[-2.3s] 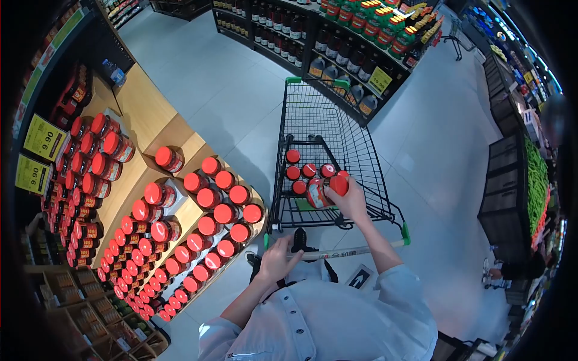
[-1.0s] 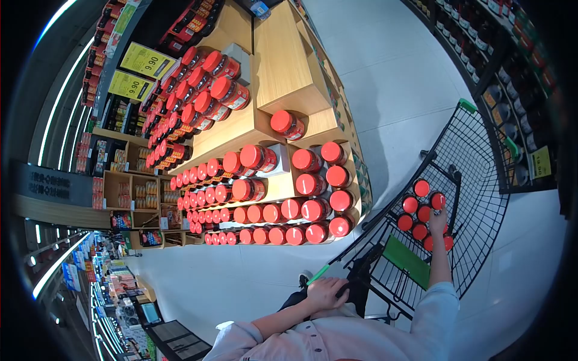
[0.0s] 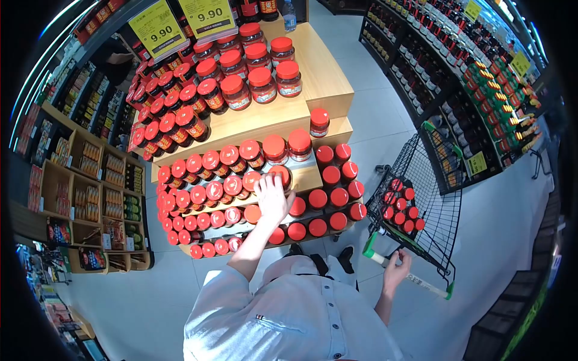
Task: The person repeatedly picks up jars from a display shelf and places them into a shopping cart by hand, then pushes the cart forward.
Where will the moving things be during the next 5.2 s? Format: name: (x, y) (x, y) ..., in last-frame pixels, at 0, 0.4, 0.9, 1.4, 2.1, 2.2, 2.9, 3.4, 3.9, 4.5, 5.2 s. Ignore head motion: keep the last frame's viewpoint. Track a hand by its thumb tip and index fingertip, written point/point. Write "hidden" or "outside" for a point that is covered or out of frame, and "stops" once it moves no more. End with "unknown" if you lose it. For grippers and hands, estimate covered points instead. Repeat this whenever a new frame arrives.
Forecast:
wire shopping cart with green trim: (417, 212) (418, 209) (418, 206) (418, 206) (418, 206) (418, 206) (418, 206) (417, 206) (411, 200) (411, 204) (417, 202)
red-lidded sauce jar: (280, 179) (281, 176) (331, 238) (319, 234) (325, 226) (326, 229) (404, 255) (436, 210) (422, 199) (419, 201) (419, 203)
left hand: (292, 191)/(278, 175) (289, 184)/(271, 164) (328, 244)/(323, 218) (300, 233)/(316, 220) (305, 226)/(324, 220) (305, 227)/(328, 222) (398, 272)/(401, 241) (395, 246)/(390, 246) (391, 243)/(390, 242) (395, 244)/(391, 244) (336, 176)/(324, 162)
right hand: (397, 254)/(400, 251) (387, 251)/(390, 248) (328, 258)/(337, 225) (338, 242)/(319, 228) (338, 249)/(348, 225) (336, 255)/(348, 230) (410, 267)/(421, 245) (432, 211)/(442, 206) (419, 202)/(428, 194) (418, 207)/(421, 203) (433, 242)/(434, 238)

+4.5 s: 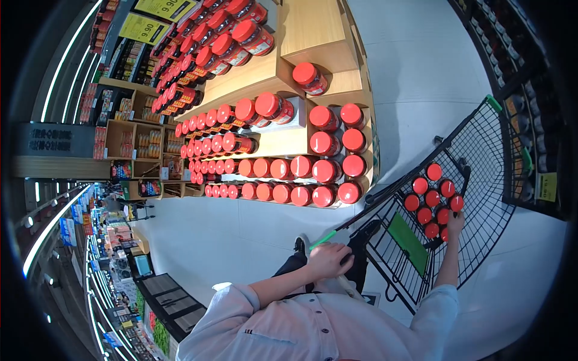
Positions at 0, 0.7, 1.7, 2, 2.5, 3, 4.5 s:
wire shopping cart with green trim: (438, 206) (451, 206) (448, 212) stops
red-lidded sauce jar: (275, 108) (275, 108) (247, 149) (240, 210) (230, 211) (223, 217) (263, 238)
left hand: (351, 257)/(347, 255) (271, 154)/(258, 137) (237, 167)/(229, 136) (211, 219)/(223, 189) (209, 220)/(216, 178) (207, 231)/(203, 184) (251, 269)/(268, 243)
right hand: (451, 212)/(459, 209) (408, 282)/(416, 277) (279, 241)/(287, 233) (233, 234)/(245, 209) (223, 238)/(216, 210) (221, 243)/(209, 214) (259, 260)/(284, 241)

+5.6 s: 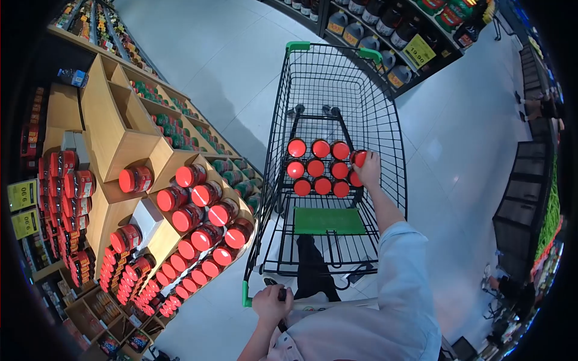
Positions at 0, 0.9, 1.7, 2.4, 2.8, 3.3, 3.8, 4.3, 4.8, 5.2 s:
wire shopping cart with green trim: (330, 162) (320, 176) (321, 198) (321, 202) (321, 202) (321, 202) (321, 202) (321, 202) (321, 202) (338, 184)
red-lidded sauce jar: (126, 238) (126, 238) (126, 238) (125, 271) (169, 331) (173, 349) (166, 356) (174, 352) (229, 360) (322, 287)
left hand: (287, 289)/(282, 289) (288, 294)/(279, 295) (139, 269)/(127, 263) (127, 281)/(108, 264) (152, 343)/(148, 320) outside/(168, 335) (156, 359)/(159, 332) (169, 350)/(169, 329) outside/(235, 333) (293, 310)/(279, 289)
right hand: (354, 166)/(366, 152) (350, 178)/(353, 173) (281, 301)/(286, 300) (260, 314)/(264, 310) (180, 338)/(176, 314) (190, 345)/(165, 341) outside/(163, 340) (193, 360)/(178, 333) outside/(237, 341) (321, 288)/(339, 252)

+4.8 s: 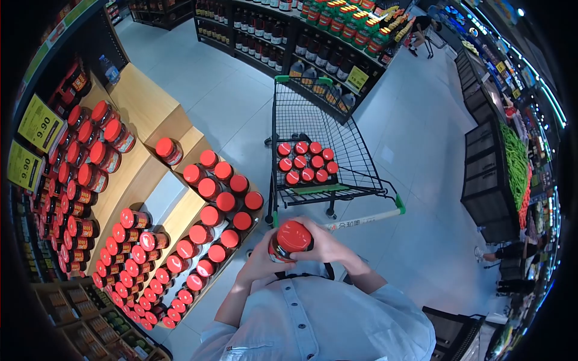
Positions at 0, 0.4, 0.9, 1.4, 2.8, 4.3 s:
wire shopping cart with green trim: (318, 152) (323, 140) (315, 138) (312, 136) (312, 150) (292, 113)
red-lidded sauce jar: (290, 242) (324, 180) (324, 144) (325, 146) (265, 79) (265, 79)
left hand: (295, 266)/(284, 229) (321, 214)/(306, 198) (306, 218)/(302, 219) (304, 209)/(301, 211) (323, 215)/(303, 204) (314, 152)/(297, 149)
right hand: (293, 256)/(292, 219) (336, 172)/(337, 156) (327, 141)/(331, 128) (328, 143)/(330, 135) (388, 185)/(389, 186) (358, 121)/(357, 117)

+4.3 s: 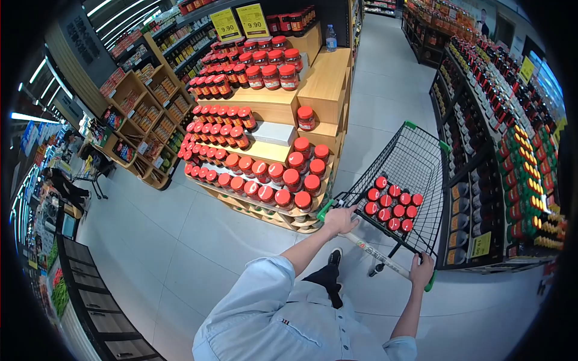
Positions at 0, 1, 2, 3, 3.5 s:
wire shopping cart with green trim: (399, 197) (401, 154) (425, 126) (427, 108) (421, 99)
left hand: (357, 222)/(355, 207) (385, 178)/(381, 169) (401, 150)/(396, 142) (408, 130)/(404, 122) (408, 118)/(404, 113)
right hand: (418, 255)/(423, 254) (434, 209)/(439, 206) (446, 173)/(451, 170) (451, 146)/(455, 145) (449, 134)/(452, 133)

